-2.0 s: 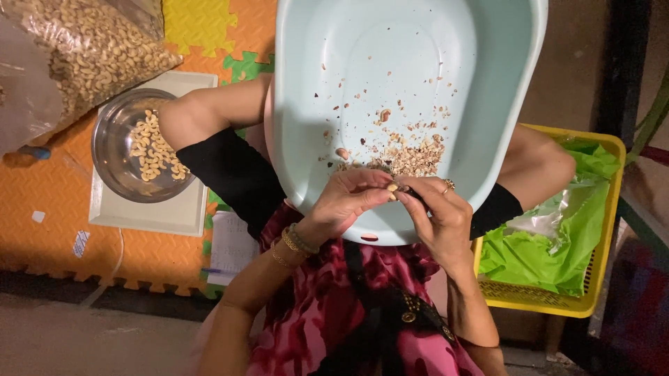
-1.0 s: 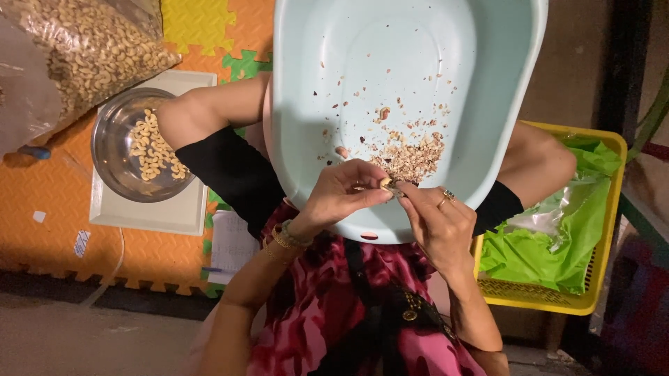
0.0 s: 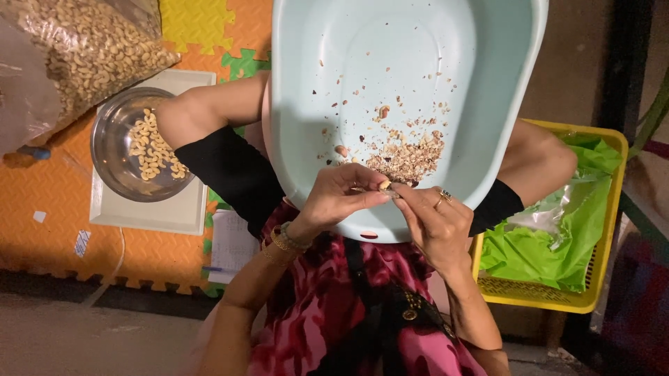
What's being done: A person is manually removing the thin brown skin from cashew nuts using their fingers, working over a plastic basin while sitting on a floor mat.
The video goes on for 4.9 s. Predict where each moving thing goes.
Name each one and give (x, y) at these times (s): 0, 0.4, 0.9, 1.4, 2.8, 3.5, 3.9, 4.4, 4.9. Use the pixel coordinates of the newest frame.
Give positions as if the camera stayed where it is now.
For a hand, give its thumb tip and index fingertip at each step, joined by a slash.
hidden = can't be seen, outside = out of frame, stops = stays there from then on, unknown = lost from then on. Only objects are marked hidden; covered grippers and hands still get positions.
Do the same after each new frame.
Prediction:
small black-handled knife: (403, 193) (407, 185) (403, 199) (400, 191) (396, 172) (389, 161) (406, 163) (464, 177) (419, 188)
cashew nut with brown skin: (341, 150) (341, 150) (341, 150) (341, 150) hidden (362, 163) (368, 162) hidden hidden
left hand: (385, 199)/(384, 177) (383, 201)/(384, 178) (382, 200)/(386, 181) (381, 198)/(383, 181) (132, 121)/(89, 109) (342, 177)/(342, 151) (366, 175)/(368, 149) (345, 175)/(349, 173) (371, 174)/(375, 168)
right hand: (397, 197)/(392, 189) (409, 188)/(405, 178) (400, 203)/(393, 195) (397, 193)/(394, 185) (350, 165)/(352, 154) (361, 169)/(362, 154) (373, 164)/(374, 152) (436, 151)/(425, 138) (392, 186)/(394, 164)

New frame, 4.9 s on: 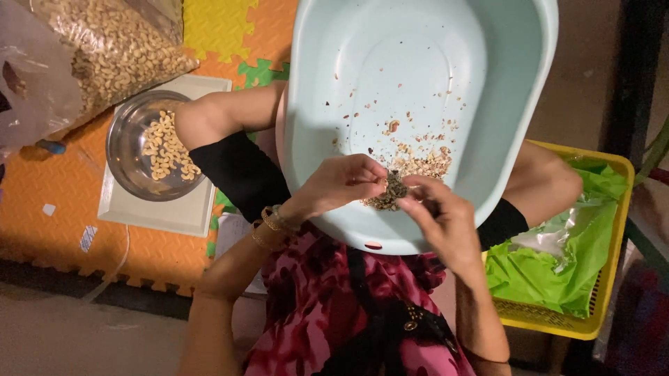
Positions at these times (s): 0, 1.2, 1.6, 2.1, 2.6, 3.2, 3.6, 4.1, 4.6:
small black-handled knife: (426, 203) (415, 206) (415, 207) (414, 204) (415, 203) (412, 202) (408, 198) (403, 193) (402, 192)
cashew nut with brown skin: hidden (398, 189) (399, 188) (400, 190) (400, 193) (394, 188) (391, 185) (388, 180) (387, 178)
left hand: (380, 187)/(384, 181) (394, 198)/(401, 178) (397, 199)/(403, 178) (395, 200)/(402, 179) (394, 202)/(401, 180) (391, 198)/(398, 177) (386, 196)/(393, 174) (384, 191)/(388, 167) (384, 188)/(387, 165)
right hand: (401, 199)/(403, 178) (410, 212)/(400, 200) (414, 212)/(404, 203) (414, 211)/(408, 203) (414, 209)/(406, 203) (416, 209)/(403, 205) (409, 206)/(400, 201) (404, 200)/(402, 191) (406, 197)/(395, 191)

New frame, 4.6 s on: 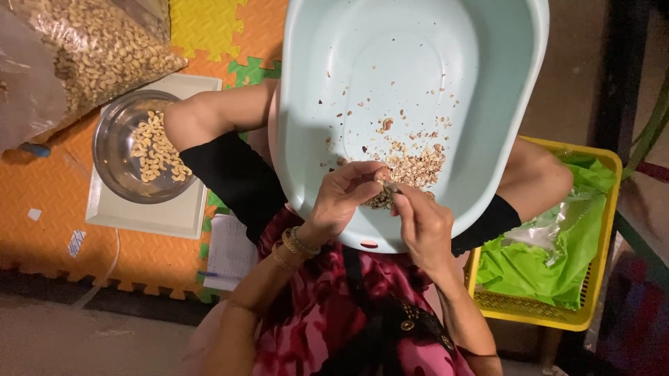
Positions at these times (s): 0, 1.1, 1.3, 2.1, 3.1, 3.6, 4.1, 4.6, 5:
small black-handled knife: (397, 191) (418, 193) (419, 197) (421, 191) (428, 197) (423, 200) (426, 190) (427, 194) (411, 193)
cashew nut with brown skin: (382, 176) (387, 185) (386, 184) (393, 186) (397, 187) (399, 186) (399, 191) (398, 188) (396, 183)
left hand: (379, 187)/(382, 164) (384, 191)/(390, 174) (383, 190)/(388, 173) (387, 191)/(390, 181) (392, 193)/(393, 187) (393, 197)/(393, 188) (392, 200)/(393, 189) (390, 200)/(391, 183) (389, 190)/(389, 172)
right hand: (401, 195)/(391, 190) (402, 188)/(398, 177) (390, 188)/(394, 173) (394, 191)/(399, 179) (399, 191)/(400, 179) (405, 194)/(407, 177) (403, 192)/(408, 185) stops

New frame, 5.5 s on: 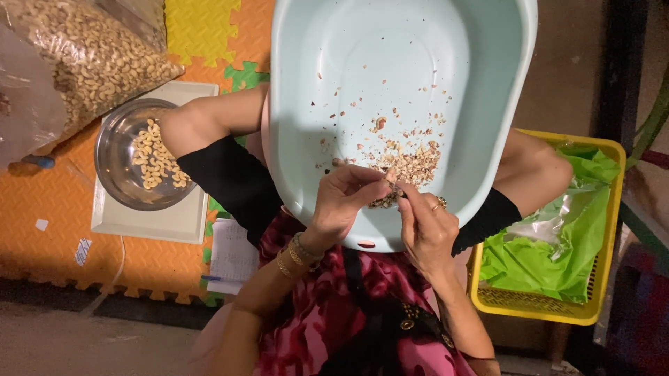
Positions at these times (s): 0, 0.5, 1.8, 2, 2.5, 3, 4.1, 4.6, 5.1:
small black-handled knife: (403, 193) (410, 189) (424, 198) (427, 203) (429, 202) (427, 188) (423, 186) (429, 183) (426, 191)
cashew nut with brown skin: (391, 179) (390, 182) (396, 196) (393, 197) (391, 197) (393, 186) (391, 177) stops
left hand: (384, 188)/(381, 175) (387, 189)/(384, 177) (390, 196)/(393, 185) (388, 199)/(390, 182) (385, 197)/(388, 181) (383, 191)/(385, 174) (382, 182)/(385, 170) (377, 175)/(383, 168) (393, 175)/(395, 162)
right hand: (404, 200)/(399, 186) (411, 196)/(405, 183) (398, 203)/(400, 190) (395, 204)/(399, 198) (401, 195)/(404, 199) (400, 186)/(400, 178) (390, 184)/(396, 171) (403, 181)/(403, 171) (392, 180)/(398, 182)

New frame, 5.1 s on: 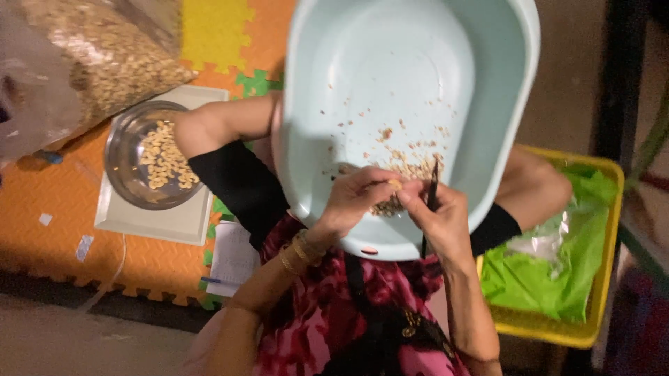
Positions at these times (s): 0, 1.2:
small black-handled knife: (431, 201) (498, 158)
cashew nut with brown skin: (395, 185) (441, 138)
left hand: (399, 184)/(401, 171) (432, 163)/(444, 126)
right hand: (398, 189)/(403, 191) (444, 144)/(452, 132)

